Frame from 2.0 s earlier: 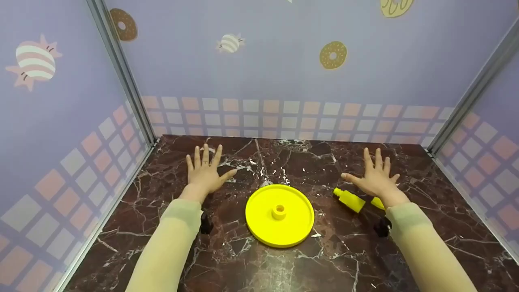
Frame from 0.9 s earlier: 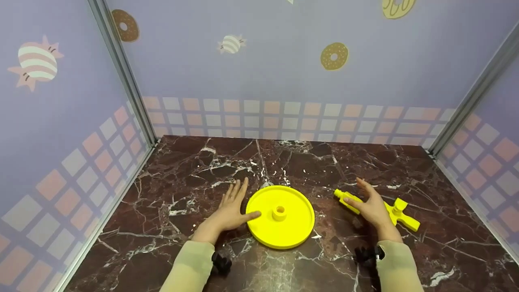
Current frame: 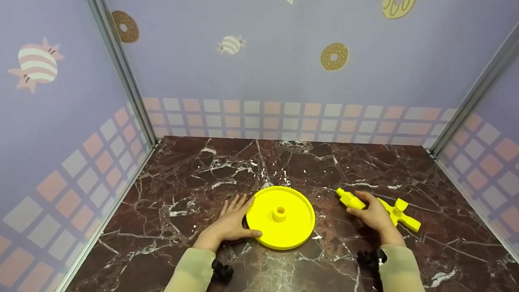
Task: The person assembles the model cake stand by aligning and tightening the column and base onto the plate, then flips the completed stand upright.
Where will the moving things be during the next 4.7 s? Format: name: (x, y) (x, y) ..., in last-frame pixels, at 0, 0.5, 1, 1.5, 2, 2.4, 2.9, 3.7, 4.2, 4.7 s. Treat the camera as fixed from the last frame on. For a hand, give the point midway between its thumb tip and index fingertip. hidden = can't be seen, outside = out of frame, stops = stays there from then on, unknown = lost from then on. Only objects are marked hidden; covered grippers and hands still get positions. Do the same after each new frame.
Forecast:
yellow cylindrical column: (352, 200) (351, 201) (350, 196) (338, 193) (332, 193) (326, 193) (317, 195) (291, 192) (284, 198) (282, 201)
right hand: (348, 197) (349, 199) (347, 194) (337, 191) (331, 189) (324, 187) (314, 191) (288, 185) (281, 190) (279, 193)

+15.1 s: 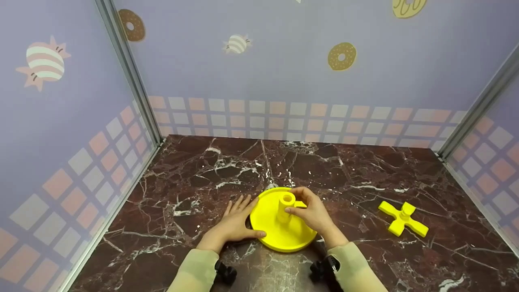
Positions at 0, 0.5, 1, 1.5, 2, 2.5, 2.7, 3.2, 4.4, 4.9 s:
right hand: (284, 196) (282, 195) (283, 196) (283, 196) (283, 196) (283, 196) (291, 196) (340, 202) (414, 219) (412, 223)

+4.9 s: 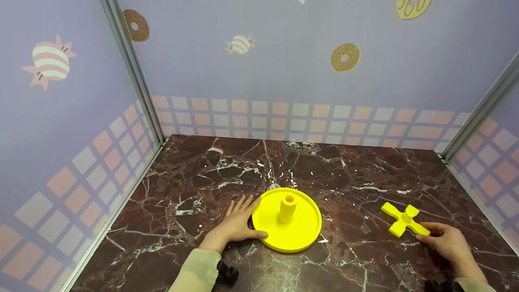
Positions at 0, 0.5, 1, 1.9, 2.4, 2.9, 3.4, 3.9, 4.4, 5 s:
yellow cross-shaped base: (405, 220) (399, 215) (375, 205) (339, 199) (330, 191) (315, 191) (299, 187) (293, 190) (289, 193) (290, 194)
right hand: (414, 225) (410, 219) (386, 205) (355, 196) (346, 189) (331, 185) (313, 180) (305, 184) (301, 187) (302, 190)

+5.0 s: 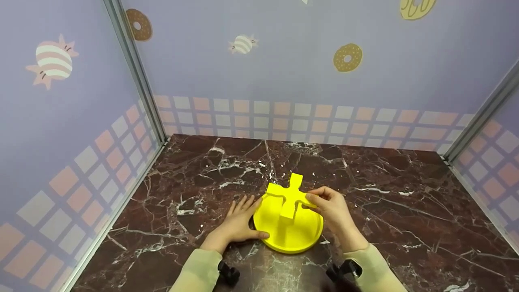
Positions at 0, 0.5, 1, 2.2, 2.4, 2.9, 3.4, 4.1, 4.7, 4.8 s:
right hand: (304, 191) (304, 196) (303, 201) (304, 187) (304, 191) (304, 198) (300, 204) (312, 184) (300, 183) (301, 183)

